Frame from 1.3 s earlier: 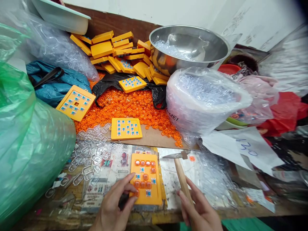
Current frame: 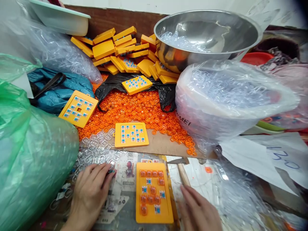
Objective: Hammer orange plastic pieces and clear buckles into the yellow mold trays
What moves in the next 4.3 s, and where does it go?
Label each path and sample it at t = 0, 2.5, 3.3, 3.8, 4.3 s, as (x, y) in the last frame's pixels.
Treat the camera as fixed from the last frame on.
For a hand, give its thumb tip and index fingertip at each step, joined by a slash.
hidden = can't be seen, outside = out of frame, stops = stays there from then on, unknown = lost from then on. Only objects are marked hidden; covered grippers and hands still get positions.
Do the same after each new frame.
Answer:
wooden-handled hammer: (185, 180) hidden hidden (187, 191) (187, 191)
clear plastic buckle: (111, 167) (143, 192) (143, 193) (145, 193) (145, 190)
left hand: (110, 172)/(110, 165) (136, 190)/(144, 169) (135, 190)/(145, 168) (131, 182)/(136, 167) (139, 189)/(132, 166)

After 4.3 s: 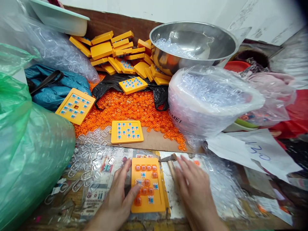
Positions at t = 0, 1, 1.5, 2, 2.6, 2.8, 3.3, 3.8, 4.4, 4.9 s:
yellow mold tray with orange pieces: (147, 185) (146, 196) (147, 200) (145, 200) (147, 201) (147, 200) (154, 203) (146, 196) (143, 183) (142, 178)
clear plastic buckle: (140, 182) (135, 191) hidden hidden hidden hidden hidden hidden hidden hidden
left hand: (134, 181)/(128, 161) (138, 176)/(138, 165) (144, 185)/(143, 165) (141, 179)/(137, 163) (149, 183)/(145, 169) (150, 183)/(145, 170) (156, 185)/(150, 175) (144, 181)/(143, 171) (155, 213)/(137, 174) (151, 194)/(133, 173)
right hand: (178, 171)/(176, 160) (198, 156)/(192, 149) (151, 193)/(150, 184) (156, 195)/(150, 184) (159, 193)/(149, 182) (158, 195)/(148, 184) (197, 205)/(196, 193) (197, 193)/(193, 184) (156, 203)/(152, 206) (155, 193)/(160, 182)

